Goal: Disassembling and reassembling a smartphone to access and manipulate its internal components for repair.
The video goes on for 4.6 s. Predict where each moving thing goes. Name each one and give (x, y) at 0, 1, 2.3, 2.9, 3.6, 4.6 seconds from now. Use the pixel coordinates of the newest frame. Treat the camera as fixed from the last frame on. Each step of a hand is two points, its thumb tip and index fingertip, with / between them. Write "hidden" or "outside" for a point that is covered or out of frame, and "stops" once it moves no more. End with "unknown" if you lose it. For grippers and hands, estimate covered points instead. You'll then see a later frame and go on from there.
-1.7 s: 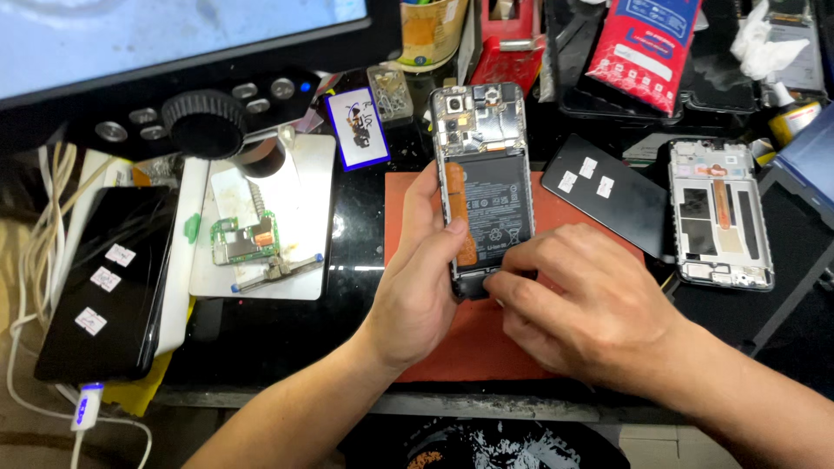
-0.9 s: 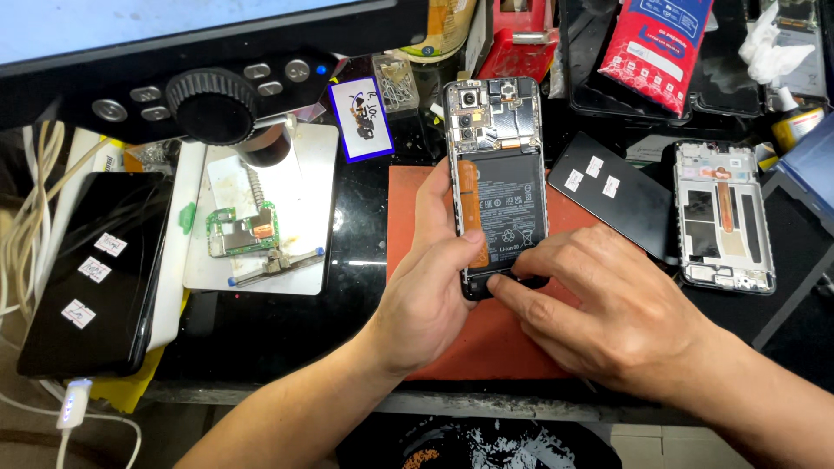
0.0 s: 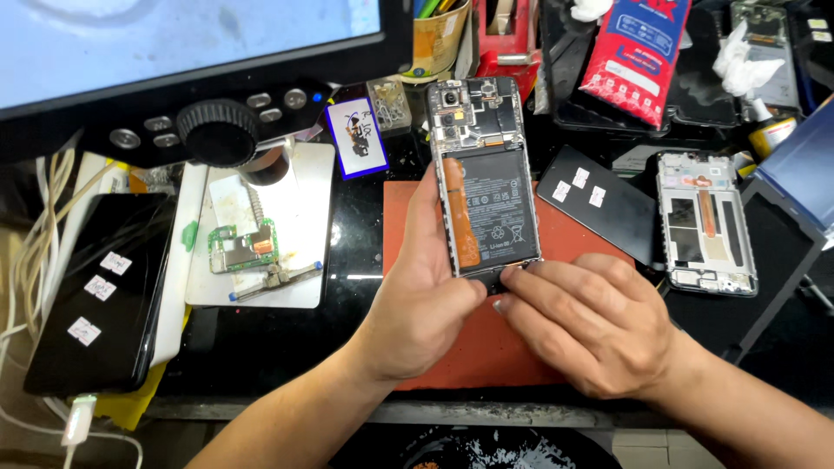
opened smartphone with exposed battery: (483, 182) (478, 177) (488, 170) (497, 168) (471, 176) (506, 172)
silver phone midframe: (705, 221) (705, 221) (705, 221) (705, 221) (705, 221) (776, 272)
black box with shiny blue lid: (756, 274) (756, 274) (756, 274) (756, 274) (766, 276) outside
left hand: (489, 288)/(462, 152) (483, 283)/(447, 149) (509, 270)/(448, 129) (516, 255)/(461, 138) (480, 269)/(446, 147) (533, 264)/(461, 140)
right hand: (521, 329)/(508, 307) (526, 272)/(527, 282) (818, 387)/(767, 370) (787, 275)/outside (700, 358)/(722, 332) (798, 368)/outside

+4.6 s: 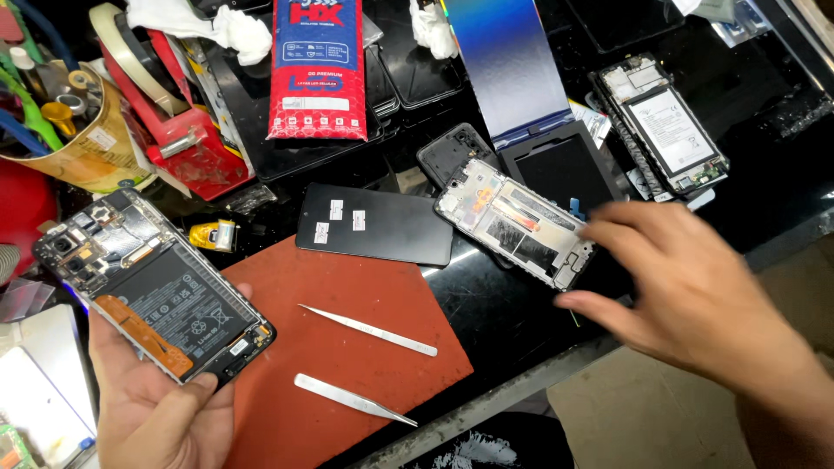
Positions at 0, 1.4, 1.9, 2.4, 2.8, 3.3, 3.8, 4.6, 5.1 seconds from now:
opened smartphone with exposed battery: (156, 289) (151, 296) (150, 298) (150, 301) (149, 305) (132, 308) (130, 302) (141, 305) (139, 306)
black display panel with three stickers: (375, 225) (375, 225) (375, 225) (351, 224) (272, 256) (355, 219) (289, 256) (309, 262) (309, 262)
silver phone midframe: (517, 224) (582, 178) (582, 178) (582, 178) (582, 178) (582, 178) (582, 178) (611, 136) (618, 158)
black box with shiny blue lid: (571, 195) (525, 246) (525, 246) (525, 246) (525, 246) (525, 246) (525, 246) (585, 196) (581, 264)
dark phone back cover: (456, 156) (456, 156) (456, 156) (456, 156) (456, 156) (456, 156) (456, 156) (456, 156) (465, 194)
left hand: (207, 378)/(105, 274) (203, 384)/(105, 279) (210, 388)/(109, 293) (211, 381)/(111, 284) (206, 387)/(100, 287) (195, 385)/(88, 290) (191, 389)/(80, 290) (203, 392)/(90, 284) (202, 394)/(91, 288)
right hand: (563, 309)/(586, 232) (473, 243)/(437, 139) (438, 230)/(407, 139) (392, 268)/(362, 190) (292, 365)/(285, 326) (373, 264)/(369, 210) (303, 305)/(320, 265) (562, 212)/(569, 170) (465, 241)/(497, 177)

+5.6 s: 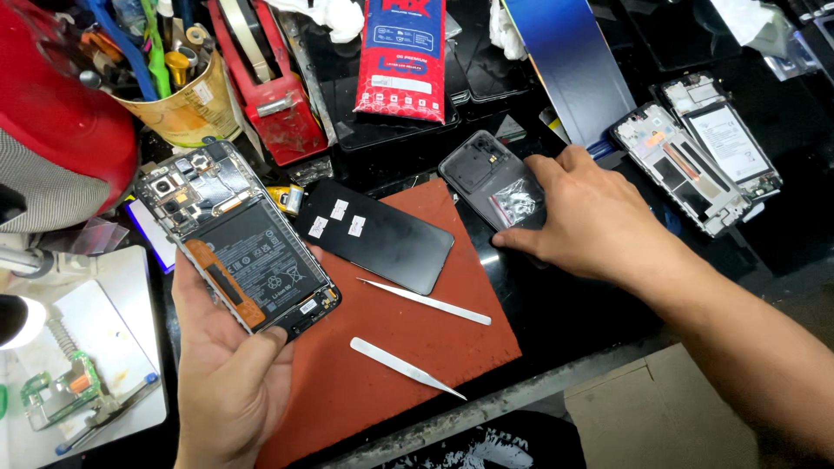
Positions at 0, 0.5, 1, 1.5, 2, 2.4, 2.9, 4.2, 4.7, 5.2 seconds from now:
opened smartphone with exposed battery: (237, 244) (230, 242) (221, 245) (215, 243) (219, 243) (227, 243) (220, 241) (217, 244) (221, 243) (209, 242)
dark phone back cover: (499, 193) (511, 199) (472, 214) (383, 254) (544, 153) (571, 155) (529, 163) stops
black camera cover plate: (474, 160) (474, 160) (436, 171) (354, 240) stops
small clear zip bag of screws: (513, 203) (517, 198) (488, 220) (456, 245) (421, 271) (421, 271) (421, 271) (443, 249) (448, 237) (408, 259)
left hand: (280, 333)/(195, 224) (276, 331)/(192, 223) (271, 330)/(181, 227) (264, 337)/(170, 232) (270, 335)/(180, 223) (274, 332)/(186, 221) (272, 332)/(183, 220) (268, 328)/(179, 231) (273, 334)/(181, 230) (265, 331)/(164, 233)
right hand: (497, 242)/(531, 173) (525, 183)/(518, 174) (490, 201)/(489, 184) (414, 298)/(407, 247) (563, 151)/(560, 140) (591, 146)/(593, 120) (508, 284)/(530, 257) (461, 250)/(460, 236) (457, 229)/(453, 197) (408, 265)/(421, 242)

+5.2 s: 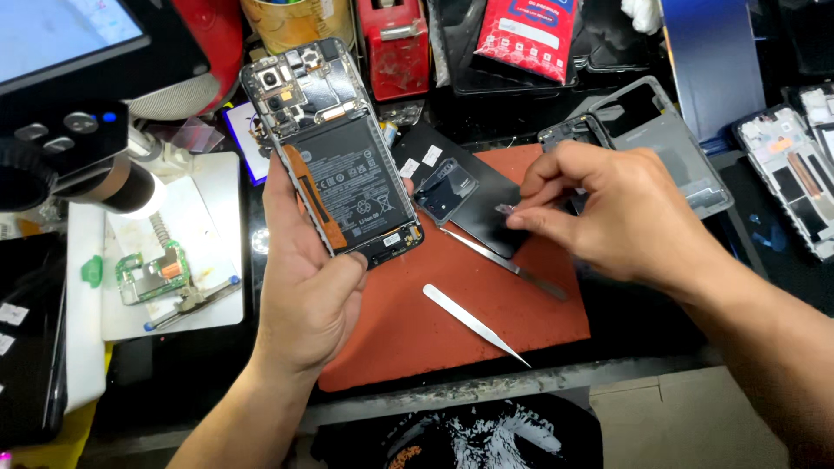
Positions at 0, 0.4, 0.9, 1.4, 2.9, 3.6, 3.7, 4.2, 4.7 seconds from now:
opened smartphone with exposed battery: (334, 155) (321, 154) (321, 152) (326, 149) (334, 154) (441, 209) (497, 268) (370, 201) (317, 216)
small clear zip bag of screws: (511, 215) (453, 248) (468, 246) (547, 167) (560, 161) (555, 162) stops
left hand: (369, 255)/(292, 137) (362, 248)/(286, 140) (353, 253)/(281, 135) (361, 257)/(286, 134) (363, 260)/(297, 132) (446, 293)/(424, 173) (455, 345)/(467, 219) (394, 281)/(359, 176) (352, 306)/(289, 178)
right hand: (510, 221)/(531, 200) (431, 295)/(430, 236) (464, 250)/(462, 242) (540, 184)/(530, 147) (561, 179)/(547, 141) (515, 108)/(509, 93) (507, 107)/(499, 92) (574, 4)/outside (826, 192)/(820, 180)

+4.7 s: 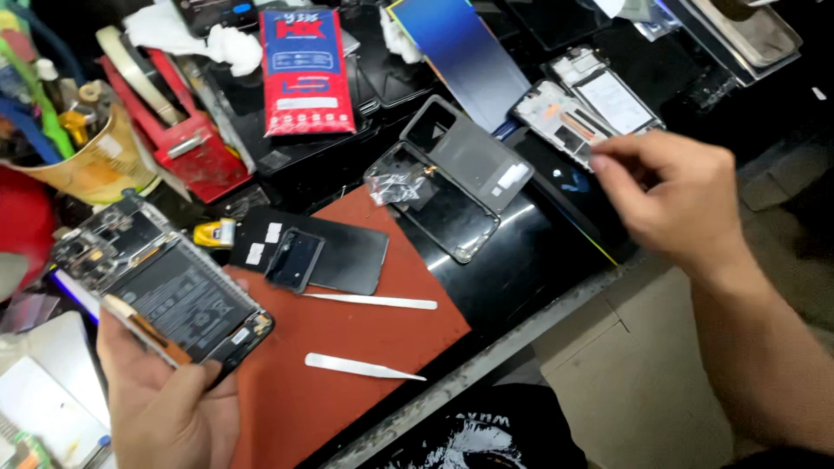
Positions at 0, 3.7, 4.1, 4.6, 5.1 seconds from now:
opened smartphone with exposed battery: (163, 294) (209, 246) (200, 241) (191, 245) (192, 252)
craft knife with brass collar: hidden (599, 170) (521, 198) (421, 216) (346, 295)
left hand: (220, 367)/(128, 268) (243, 323)/(179, 227) (250, 323)/(162, 229) (243, 328)/(154, 234) (241, 328)/(150, 239)
right hand: (598, 157)/(593, 148) (611, 177)/(619, 129) (526, 208)/(526, 190) (428, 221)/(403, 210) (361, 301)/(351, 285)

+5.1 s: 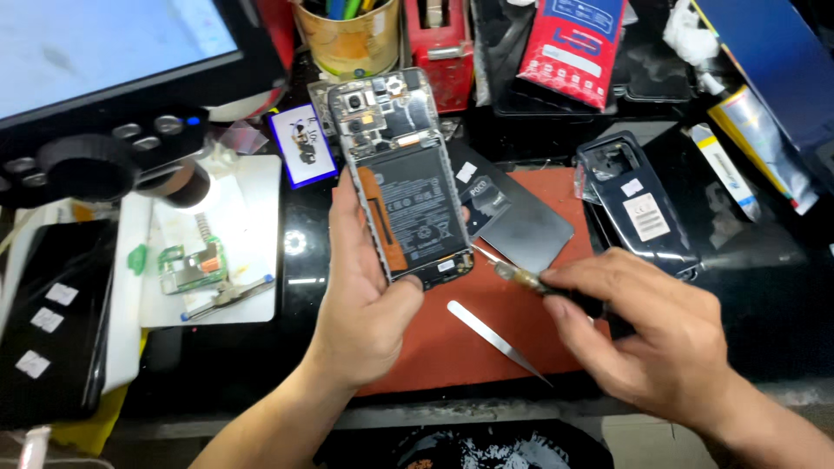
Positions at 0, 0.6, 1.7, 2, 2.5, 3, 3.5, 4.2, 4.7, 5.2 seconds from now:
opened smartphone with exposed battery: (401, 182) (396, 179) (396, 176) (406, 178) (399, 177) (420, 204) (417, 199) (393, 185) (386, 171) (384, 166)
craft knife with brass collar: (537, 283) (483, 296) (483, 296) (470, 293) (496, 299) (509, 290) (507, 293) (533, 294) (487, 301) (474, 298)
left hand: (418, 276)/(367, 155) (417, 280)/(367, 157) (417, 281)/(362, 162) (417, 286)/(371, 175) (416, 288)/(363, 171) (434, 282)/(446, 255) (436, 269)/(447, 262) (419, 287)/(429, 216) (417, 284)/(434, 221) (410, 287)/(435, 224)
right hand: (552, 296)/(548, 275) (482, 304)/(477, 287) (483, 308)/(479, 290) (474, 313)/(472, 295) (498, 304)/(492, 297) (508, 303)/(512, 291) (508, 308)/(512, 292) (535, 305)/(546, 301) (500, 321)/(498, 316) (487, 315)/(482, 315)

